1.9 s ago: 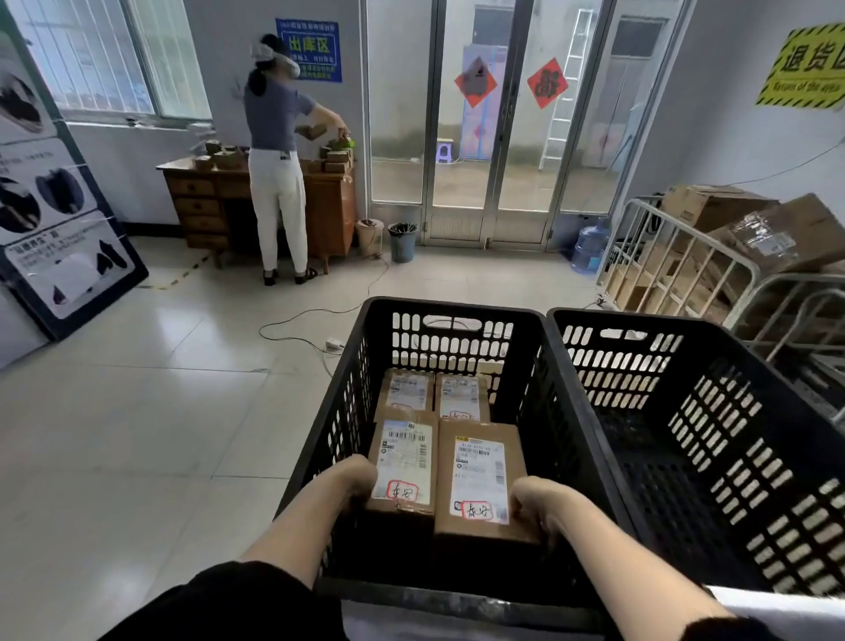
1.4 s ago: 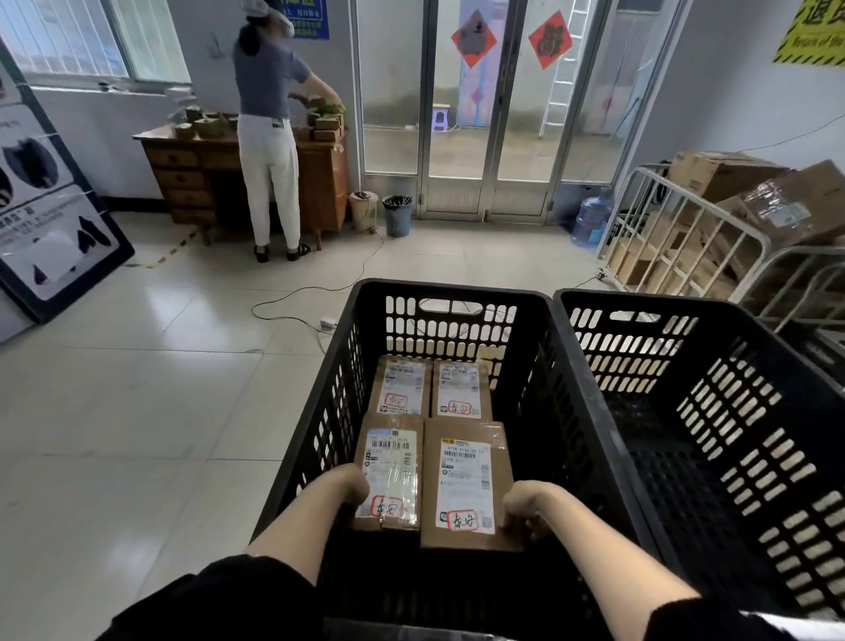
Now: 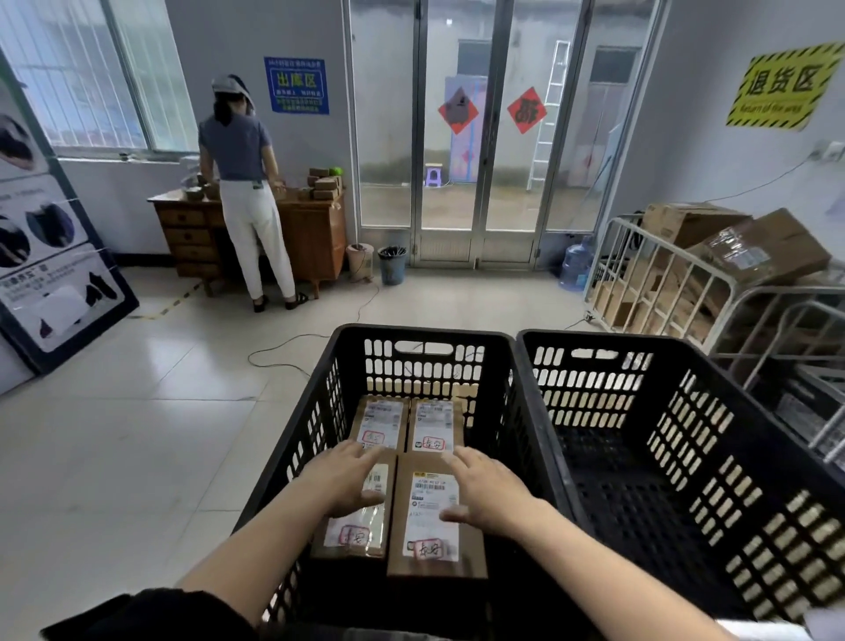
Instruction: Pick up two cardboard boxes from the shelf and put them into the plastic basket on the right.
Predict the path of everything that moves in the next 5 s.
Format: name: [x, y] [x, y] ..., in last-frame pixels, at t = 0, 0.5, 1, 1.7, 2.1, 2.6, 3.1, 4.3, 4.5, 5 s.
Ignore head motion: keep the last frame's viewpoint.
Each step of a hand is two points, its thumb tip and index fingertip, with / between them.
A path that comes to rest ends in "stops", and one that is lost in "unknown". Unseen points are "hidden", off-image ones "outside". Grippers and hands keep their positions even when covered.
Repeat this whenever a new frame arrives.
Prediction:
left hand: [385, 495]/[384, 437] [501, 471]/[484, 404] [693, 563]/[662, 483] outside unknown
right hand: [434, 511]/[439, 443] [562, 502]/[570, 430] [793, 621]/[788, 532] unknown

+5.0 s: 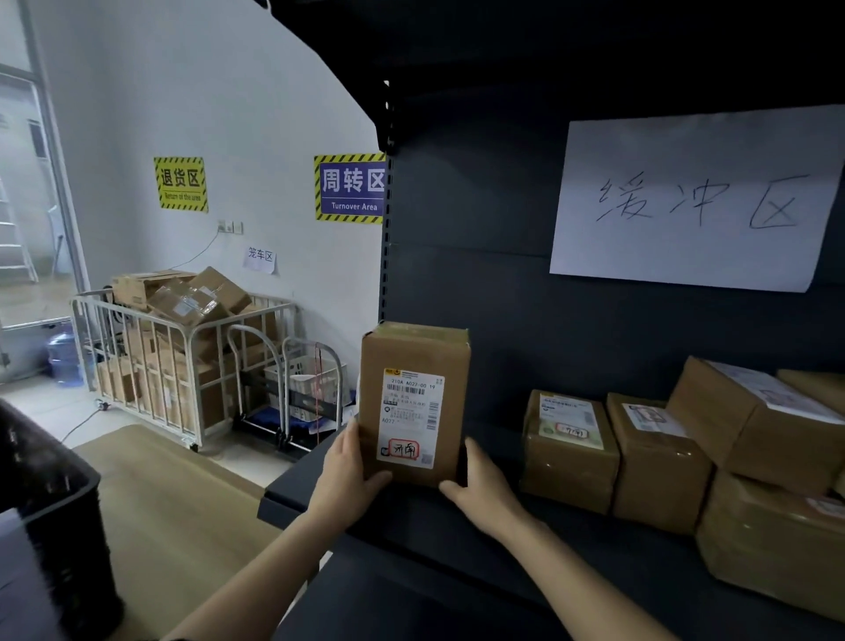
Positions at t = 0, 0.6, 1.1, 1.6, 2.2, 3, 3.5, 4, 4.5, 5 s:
large cardboard box with white label: [413, 403] [409, 404] [409, 404] [409, 404] [409, 404] [409, 404] [411, 401] [419, 382] [400, 402] [246, 430]
small cardboard box with green-edged label: [569, 449] [569, 449] [569, 449] [572, 435] [549, 419] [503, 433] [505, 425] [518, 408] [514, 422] [391, 435]
left hand: [388, 471]/[358, 415] [530, 465]/[493, 408] [547, 423]/[510, 407] [549, 464]/[528, 435] [522, 468]/[518, 420] [370, 469]/[349, 437] [382, 474]/[374, 412] [383, 437]/[382, 401] [363, 464]/[358, 426] [198, 506]/[197, 461]
right hand: [438, 481]/[452, 436] [598, 467]/[630, 414] [619, 480]/[645, 437] [601, 478]/[610, 452] [578, 474]/[590, 439] [515, 477]/[529, 440] [510, 477]/[522, 439] [535, 437]/[541, 421] [540, 462]/[538, 435] [414, 475]/[414, 464]

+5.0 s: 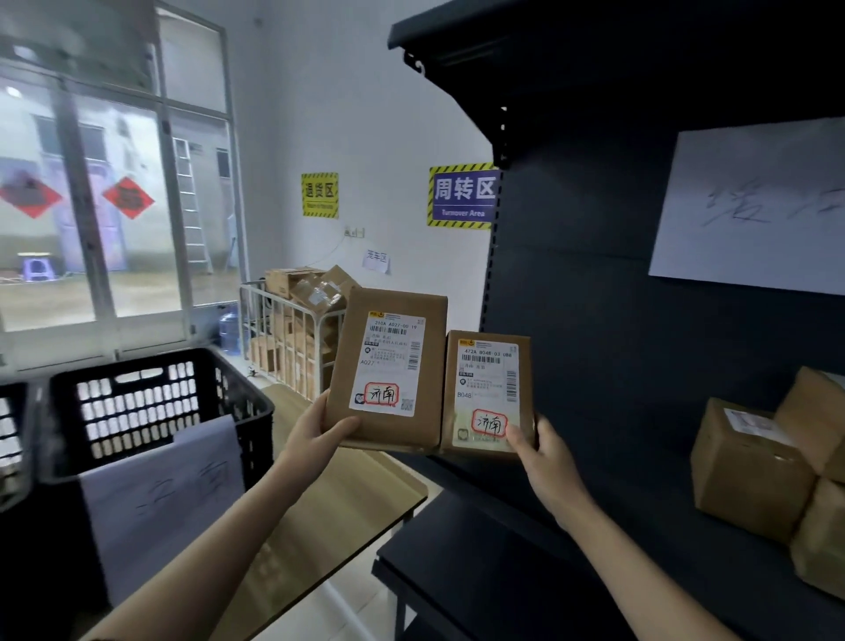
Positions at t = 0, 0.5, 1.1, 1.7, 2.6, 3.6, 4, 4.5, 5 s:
large cardboard box with white label: [389, 369] [216, 341] [105, 334] [112, 378] [121, 436] [128, 436] stops
small cardboard box with green-edged label: [488, 394] [322, 356] [212, 341] [188, 378] [183, 433] stops
left hand: [356, 415]/[356, 388] [188, 388]/[191, 366] [84, 380]/[75, 351] [99, 409]/[92, 401] [111, 466]/[96, 461] [139, 453]/[110, 438] [140, 455]/[112, 438] [137, 430]/[97, 409] [136, 421]/[107, 404]
right hand: [505, 424]/[506, 417] [334, 379]/[337, 372] [219, 355]/[228, 346] [196, 383]/[203, 378] [193, 436]/[197, 432] [173, 435]/[179, 419] [171, 437]/[178, 422] [171, 415]/[181, 394] [179, 405]/[190, 389]

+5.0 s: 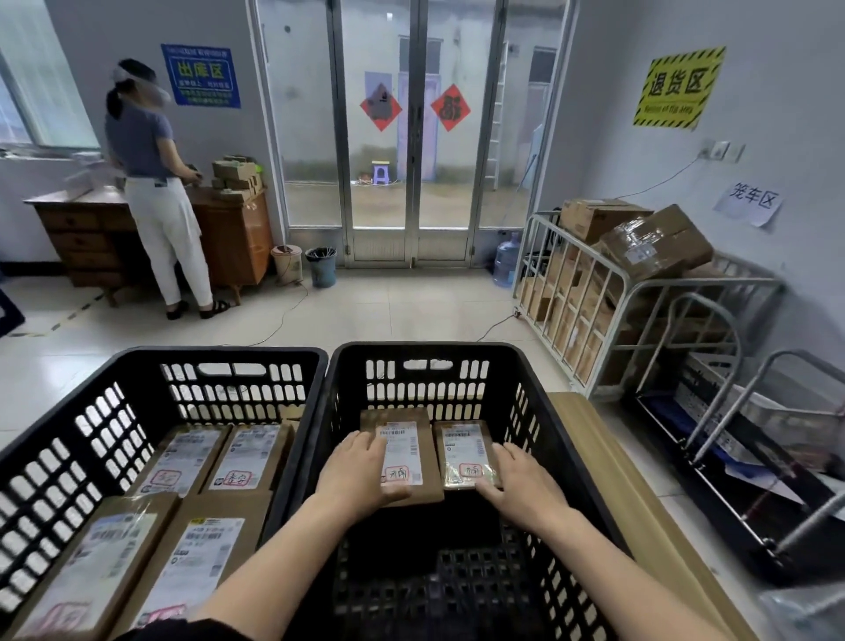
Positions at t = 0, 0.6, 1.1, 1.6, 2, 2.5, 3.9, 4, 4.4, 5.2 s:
left hand: [415, 484]/[387, 429] [426, 591]/[416, 503] outside unknown
right hand: [474, 474]/[490, 436] [518, 604]/[564, 528] outside unknown

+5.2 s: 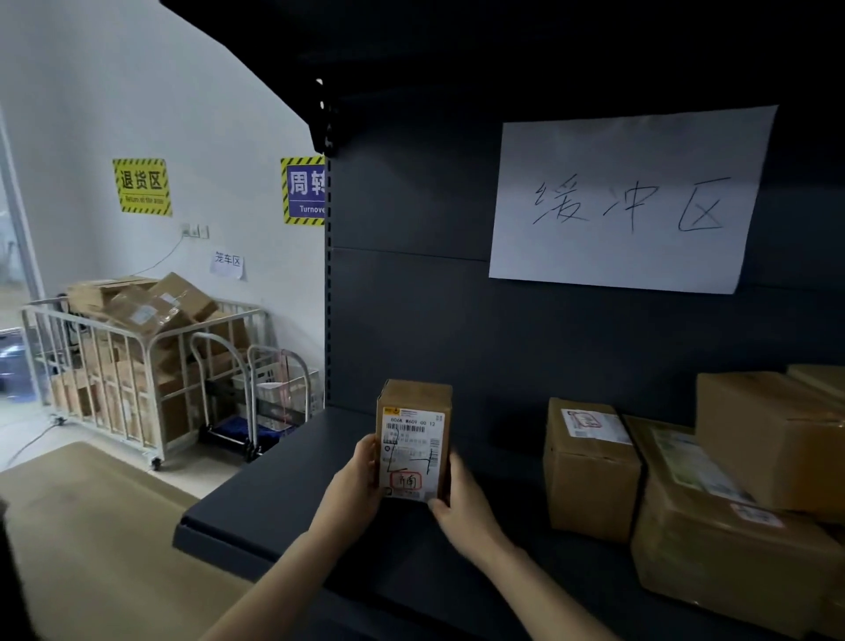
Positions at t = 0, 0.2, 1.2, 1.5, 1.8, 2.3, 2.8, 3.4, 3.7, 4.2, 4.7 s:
small cardboard box with pen-marked label: [413, 441] [414, 441] [414, 442] [414, 442] [414, 442] [414, 442] [413, 441] [420, 421] [438, 419] [452, 449] [396, 489]
small cardboard box with sideways label: [590, 468] [590, 468] [585, 468] [570, 400] [555, 406] [516, 459] [488, 438] [497, 421] [520, 420] [544, 446] [498, 472]
left hand: [384, 480]/[380, 433] [403, 487]/[385, 428] [568, 439]/[561, 437] [553, 456]/[540, 409] [530, 473]/[520, 417] [487, 521]/[480, 473] [394, 487]/[358, 432] [406, 476]/[411, 424] [429, 477]/[422, 412] [443, 518]/[426, 439] [392, 571]/[361, 472]
right hand: [427, 498]/[433, 440] [432, 494]/[441, 436] [600, 439]/[616, 447] [584, 446]/[604, 405] [565, 471]/[589, 425] [523, 518]/[545, 467] [493, 492]/[508, 443] [505, 457]/[514, 431] [517, 462]/[532, 426] [545, 496]/[558, 452] [501, 532]/[512, 478]

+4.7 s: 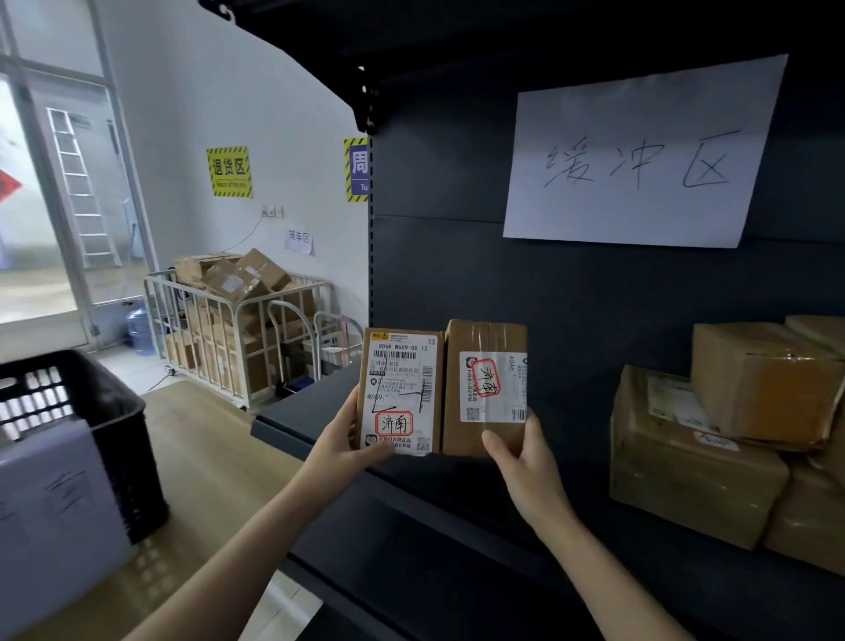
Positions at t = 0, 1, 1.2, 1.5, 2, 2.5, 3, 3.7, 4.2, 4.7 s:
small cardboard box with pen-marked label: [401, 393] outside outside outside outside outside outside outside stops
small cardboard box with sideways label: [485, 389] [17, 441] outside outside outside outside [23, 384] [28, 399] [20, 394] [20, 394]
left hand: [394, 448]/[377, 381] outside outside outside outside outside outside outside outside outside
right hand: [480, 431]/[496, 395] [16, 499]/[21, 459] outside outside outside [5, 352]/[17, 339] [29, 394]/[43, 391] [31, 405]/[50, 401] [1, 400]/[17, 380] [7, 406]/[16, 392]

